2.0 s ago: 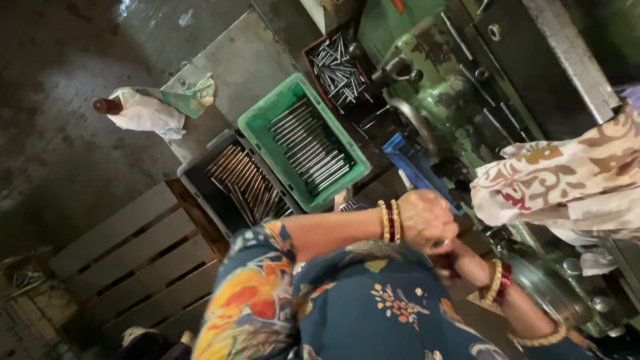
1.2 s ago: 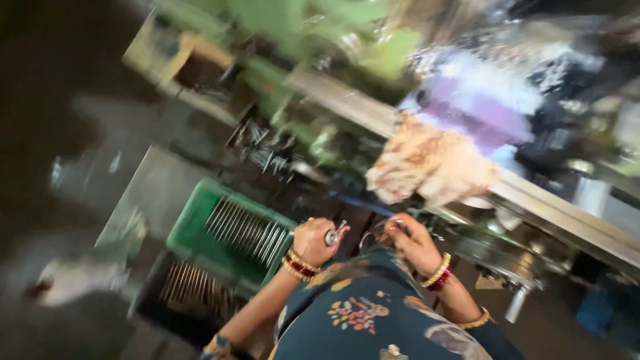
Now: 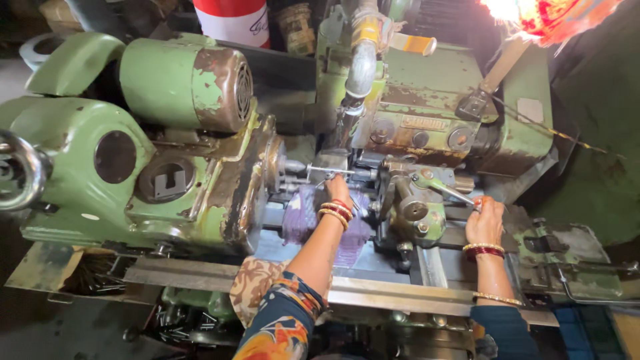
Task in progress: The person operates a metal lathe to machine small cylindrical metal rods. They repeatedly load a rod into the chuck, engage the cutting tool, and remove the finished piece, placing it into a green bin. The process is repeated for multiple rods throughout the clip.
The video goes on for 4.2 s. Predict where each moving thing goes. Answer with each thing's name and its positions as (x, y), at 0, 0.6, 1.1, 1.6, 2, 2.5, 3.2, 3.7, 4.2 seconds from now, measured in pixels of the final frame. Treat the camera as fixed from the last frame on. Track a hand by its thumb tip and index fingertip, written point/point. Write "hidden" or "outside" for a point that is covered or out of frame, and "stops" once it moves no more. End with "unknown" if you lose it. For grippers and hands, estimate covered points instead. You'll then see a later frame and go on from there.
steel rod: (330, 170) (330, 170) (330, 170) (330, 170) (330, 170) (330, 170) (330, 170) (333, 171) (331, 188)
steel rod: (350, 197) (348, 190) (346, 189) (344, 187) (343, 187) (343, 188) (344, 185) (337, 179) (331, 178)
round metal lathe dog: (331, 177) (329, 170) (328, 169) (328, 169) (327, 169) (327, 169) (326, 168) (317, 162) (311, 171)
left hand: (337, 169)/(340, 172) (336, 165)/(338, 165) (335, 165)/(337, 166) (335, 165)/(336, 165) (335, 166)/(336, 166) (334, 165)/(335, 168) (333, 163)/(334, 165) (320, 156)/(326, 160) (315, 159)/(321, 161)

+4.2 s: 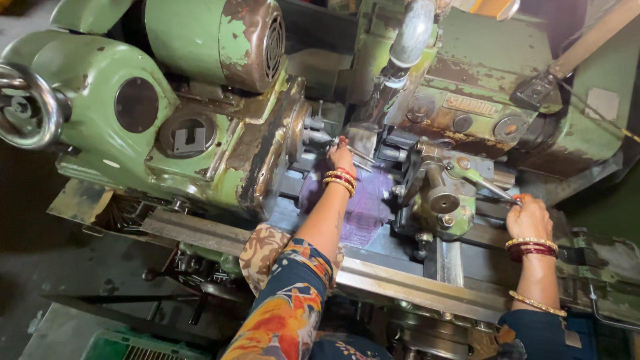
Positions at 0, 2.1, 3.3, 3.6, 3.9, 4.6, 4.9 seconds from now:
steel rod: (354, 164) (179, 237) outside (175, 355) (178, 345) (169, 339) (188, 341)
steel rod: (355, 153) (342, 155) hidden hidden hidden hidden hidden
round metal lathe dog: hidden (186, 226) (130, 329) (152, 322) (159, 310) (143, 308) (171, 306)
round metal lathe dog: (335, 142) (320, 152) hidden hidden hidden hidden hidden
thin metal hex key: hidden hidden (166, 353) outside (220, 349) (256, 312) outside
left hand: (341, 131)/(347, 133) (190, 241)/(190, 231) (123, 340)/(142, 332) (151, 337)/(174, 323) (148, 322)/(167, 315) (147, 322)/(162, 317) (164, 321)/(184, 314)
right hand: (516, 206)/(519, 197) (523, 279)/(537, 280) (179, 346)/(150, 346) (199, 339)/(187, 340) (227, 339)/(210, 335) (252, 323)/(241, 319) outside

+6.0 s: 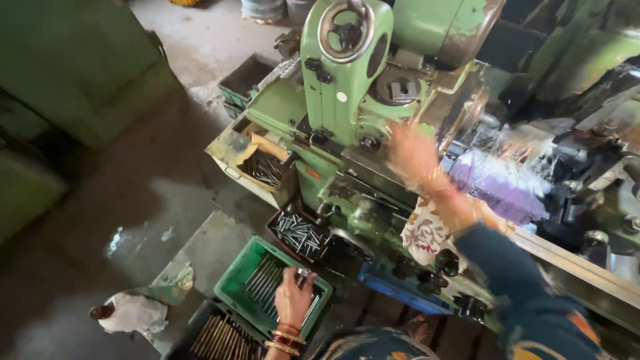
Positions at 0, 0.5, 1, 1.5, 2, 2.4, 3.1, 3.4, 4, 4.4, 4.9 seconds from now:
steel rod: (301, 281) (350, 277) (355, 279) (335, 281) (341, 267) (305, 307) hidden hidden hidden hidden hidden
steel rod: hidden hidden hidden hidden hidden hidden outside outside (304, 306) (362, 260) (399, 257)
round metal lathe dog: (303, 274) (353, 272) (365, 276) (362, 274) (344, 262) (396, 234) (414, 245) (407, 253) (392, 257) (369, 253) (403, 250)
thin metal hex key: (393, 255) (362, 273) (365, 272) (368, 272) hidden hidden hidden hidden hidden hidden hidden
left hand: (314, 274)/(302, 274) (355, 277)/(352, 262) (365, 280)/(364, 263) (359, 283)/(356, 261) (353, 266)/(341, 255) (323, 294)/(318, 285) outside outside (216, 316)/(210, 307) (361, 260)/(363, 245) (403, 258)/(402, 243)
right hand: (389, 157)/(388, 139) (367, 265)/(364, 273) (378, 273)/(375, 279) (372, 268)/(371, 274) (363, 263)/(359, 264) (407, 242)/(408, 242) (421, 252)/(425, 256) (414, 260)/(417, 261) (402, 265)/(399, 267) (381, 259)/(375, 265) (412, 250)/(405, 257)

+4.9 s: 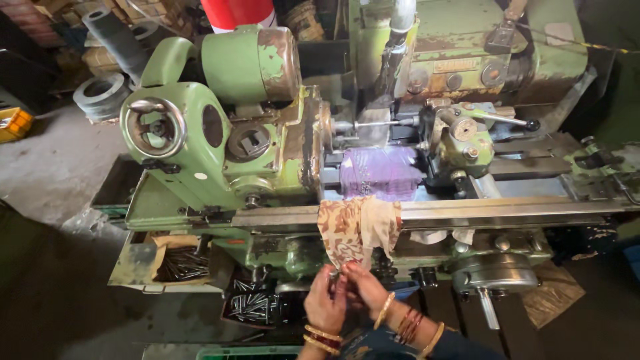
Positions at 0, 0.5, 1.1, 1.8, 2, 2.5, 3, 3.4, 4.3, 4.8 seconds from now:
steel rod: (376, 123) (376, 123) (376, 123) (376, 123) (376, 123) (376, 123) (384, 140) (382, 138) (373, 138) (332, 170)
steel rod: (334, 284) (345, 274) (386, 136) (391, 136) (391, 136) (390, 132) (383, 130) (379, 128) stops
round metal lathe dog: (336, 273) (383, 292) (376, 108) (377, 117) (378, 116) (376, 114) (365, 122) (361, 122) stops
thin metal hex key: hidden hidden (528, 104) hidden hidden hidden hidden hidden (560, 133) (502, 206)
left hand: (338, 282)/(330, 270) (390, 285)/(376, 285) (382, 106)/(385, 111) (381, 118)/(381, 124) (381, 117)/(383, 123) (376, 110)/(378, 118) (364, 114)/(368, 121) (360, 114)/(364, 120) (363, 117)/(366, 121) (409, 138)/(391, 127)
right hand: (345, 267)/(344, 276) (381, 286)/(390, 307) (523, 101)/(525, 94) (524, 132)/(523, 120) (523, 131)/(523, 118) (523, 124)/(520, 121) (524, 122)/(525, 119) (526, 122)/(525, 117) (570, 133)/(565, 115) (568, 235)/(572, 234)

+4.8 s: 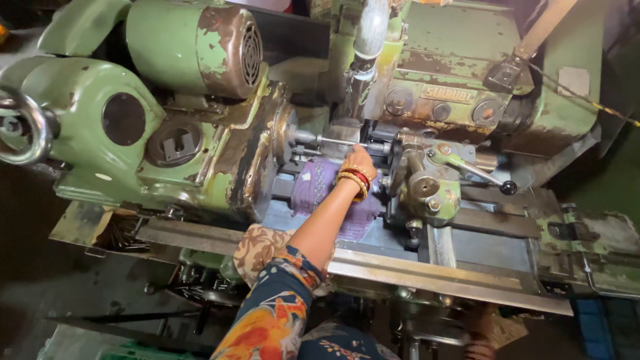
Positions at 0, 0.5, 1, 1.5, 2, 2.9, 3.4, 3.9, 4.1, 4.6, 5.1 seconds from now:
steel rod: (271, 190) (162, 250) (217, 334) outside outside hidden hidden hidden hidden hidden hidden
steel rod: hidden hidden hidden hidden hidden hidden outside outside outside (182, 343) hidden
round metal lathe dog: hidden (158, 224) (229, 322) (206, 344) outside (273, 301) (263, 298) (208, 331) (199, 332) (219, 338) (250, 342)
thin metal hex key: (447, 269) (376, 322) (242, 315) (223, 332) hidden hidden hidden hidden (218, 326) hidden hidden
left hand: (371, 167)/(355, 150) (169, 241)/(161, 230) (230, 325)/(222, 314) (200, 353)/(188, 340) outside/(181, 358) outside outside (198, 350)/(192, 328) (196, 342)/(194, 328) (221, 339)/(210, 331) (253, 340)/(241, 341)
right hand: (510, 310)/(515, 309) (377, 324)/(377, 318) (250, 307)/(249, 316) (226, 325)/(228, 335) (215, 349)/(214, 358) (286, 300)/(291, 300) (276, 298)/(279, 303) (238, 323)/(233, 334) (225, 327)/(224, 328) (233, 323)/(238, 344) (282, 311)/(279, 326)

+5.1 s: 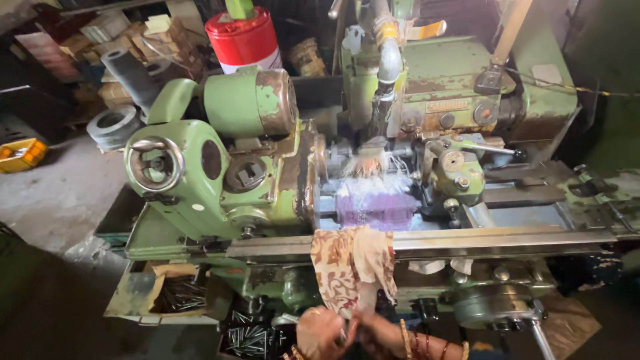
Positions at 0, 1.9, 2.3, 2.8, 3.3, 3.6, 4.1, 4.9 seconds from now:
steel rod: hidden (375, 159) (392, 175) (386, 169) stops
round metal lathe dog: (345, 327) (370, 141) (372, 162) (370, 153) stops
left hand: (347, 325)/(337, 326) (378, 139)/(379, 154) (377, 151)/(381, 154) (376, 148)/(378, 150) (374, 148)/(376, 149) stops
right hand: (358, 311)/(359, 326) (534, 142)/(534, 136) (517, 163)/(515, 149) stops

